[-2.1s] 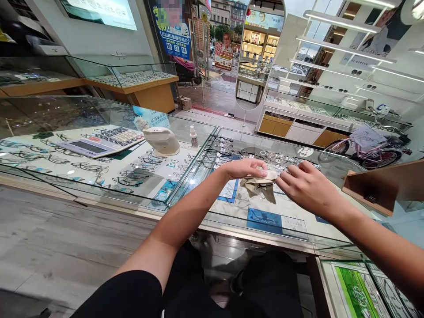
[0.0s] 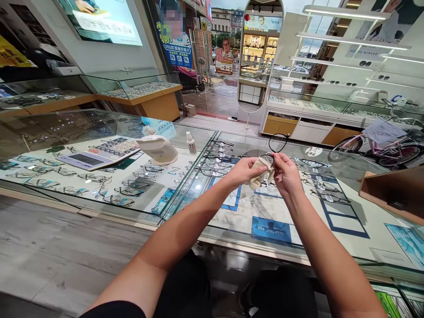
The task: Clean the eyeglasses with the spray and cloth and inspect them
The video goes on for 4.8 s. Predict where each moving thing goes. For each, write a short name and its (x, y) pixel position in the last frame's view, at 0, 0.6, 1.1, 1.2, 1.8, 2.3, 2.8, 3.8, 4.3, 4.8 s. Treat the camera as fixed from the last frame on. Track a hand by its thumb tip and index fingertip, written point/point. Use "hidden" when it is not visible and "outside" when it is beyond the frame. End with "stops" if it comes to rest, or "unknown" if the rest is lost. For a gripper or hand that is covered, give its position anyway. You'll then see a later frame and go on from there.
black-framed eyeglasses: (274, 153) (270, 154) (270, 155) (271, 154) (274, 152) (273, 155) (265, 163) (259, 167) (288, 151) (290, 149)
cream cleaning cloth: (260, 173) (259, 173) (255, 172) (256, 175) (257, 171) (254, 167) (253, 169) (251, 166) (253, 186) (268, 208)
left hand: (271, 170)/(269, 169) (273, 170)/(267, 167) (266, 158)/(264, 165) (269, 164)/(266, 165) (266, 157)/(265, 164) (255, 145)/(257, 154) (256, 145)/(263, 156) (254, 146)/(246, 146) (271, 169)/(270, 169) (282, 200)/(287, 193)
right hand: (274, 154)/(273, 155) (271, 156)/(269, 157) (272, 155)/(270, 157) (272, 155)/(270, 156) (276, 153)/(273, 154) (279, 154)/(275, 157) (265, 162)/(264, 167) (259, 166)/(260, 172) (295, 147)/(288, 153) (298, 146)/(291, 152)

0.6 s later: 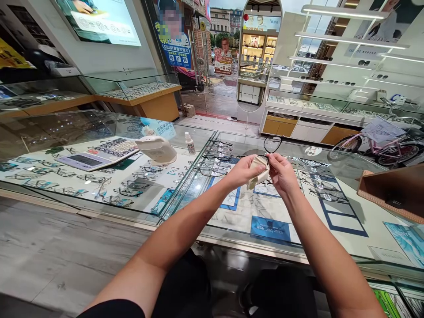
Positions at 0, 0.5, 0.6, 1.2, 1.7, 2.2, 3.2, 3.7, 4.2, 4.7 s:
black-framed eyeglasses: (268, 154) (268, 155) (269, 154) (272, 151) (271, 155) (263, 163) (257, 167) (286, 150) stops
cream cleaning cloth: (258, 172) (254, 172) (254, 174) (255, 171) (253, 167) (251, 169) (249, 166) (251, 185) (266, 207) (266, 213)
left hand: (270, 170)/(265, 166) (264, 158)/(262, 164) (267, 164)/(264, 165) (264, 156)/(263, 164) (253, 144)/(255, 154) (254, 145)/(261, 155) (252, 146)/(244, 146) (269, 168)/(267, 168) (280, 199)/(285, 193) (267, 167)/(267, 168)
right hand: (269, 155)/(267, 156) (269, 155)/(268, 157) (270, 154)/(268, 156) (274, 153)/(271, 153) (276, 153)/(273, 157) (263, 162)/(262, 166) (257, 166)/(258, 171) (292, 147)/(286, 152) (295, 146)/(288, 151) (293, 148)/(290, 155)

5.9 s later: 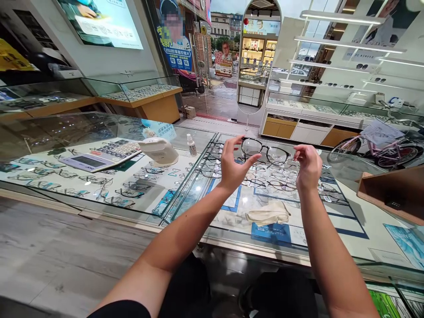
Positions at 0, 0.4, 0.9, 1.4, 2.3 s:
black-framed eyeglasses: (265, 151) (258, 145) (260, 148) (261, 148) (294, 71)
left hand: (261, 157)/(245, 136) (254, 152)/(236, 132) (257, 154)/(239, 136) (258, 156)/(237, 135) (278, 90)/(265, 55)
right hand: (306, 147)/(294, 149) (273, 159)/(272, 151) (280, 159)/(278, 148) (273, 160)/(280, 149) (306, 98)/(325, 70)

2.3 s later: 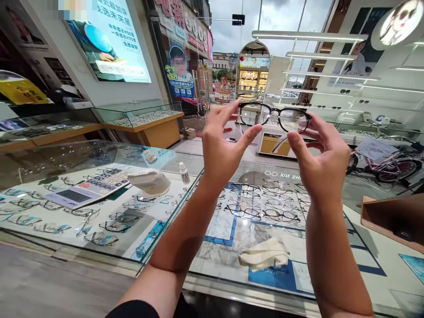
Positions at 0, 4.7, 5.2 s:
black-framed eyeglasses: (274, 116) (280, 127) (282, 128)
left hand: (261, 133)/(247, 104) (273, 145)/(251, 110) (272, 150)/(250, 109)

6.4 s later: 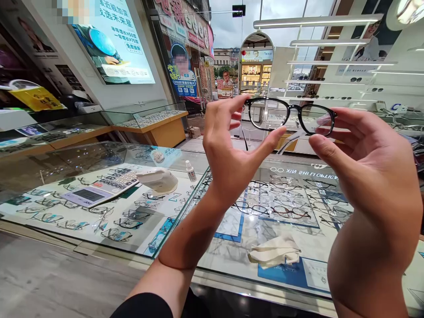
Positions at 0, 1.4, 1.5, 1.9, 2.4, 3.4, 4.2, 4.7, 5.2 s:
black-framed eyeglasses: (293, 115) (296, 115) (298, 114) (304, 138) (270, 178) (276, 190) (274, 187) (261, 180) (259, 171)
left hand: (286, 134)/(256, 97) (279, 132)/(258, 101) (281, 133)/(258, 100) (297, 158)/(269, 121) (265, 184)/(250, 166) (271, 196)/(266, 174) (266, 186)/(254, 172) (269, 188)/(264, 190) (255, 173)/(254, 173)
right hand: (308, 143)/(327, 110) (320, 141)/(341, 105) (330, 140)/(349, 103) (350, 138)/(332, 134) (295, 177)/(292, 172) (280, 191)/(279, 190) (277, 189)/(276, 186) (267, 193)/(264, 187) (297, 175)/(294, 175)

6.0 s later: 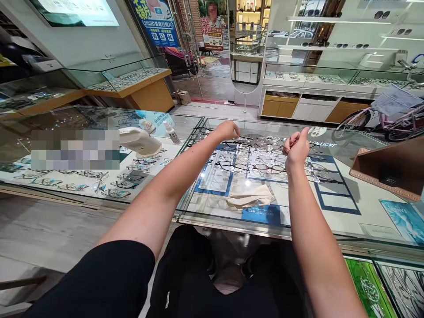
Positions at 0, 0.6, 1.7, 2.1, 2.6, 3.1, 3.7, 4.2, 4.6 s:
black-framed eyeglasses: (238, 140) (238, 142) (233, 145) (245, 147) (245, 144) (255, 133) (259, 143) stops
left hand: (239, 139)/(239, 137) (231, 135)/(231, 136) (223, 144)/(224, 146) (236, 146)/(238, 146) (234, 143)/(237, 145) (251, 142)/(255, 140) (240, 141)/(238, 144) (245, 147)/(233, 143) (244, 148)/(241, 152)
right hand: (318, 126)/(293, 141) (311, 124)/(289, 138) (280, 129)/(285, 150) (275, 130)/(282, 150) (272, 131)/(279, 153) (252, 140)/(254, 147) (257, 140)/(262, 148) stops

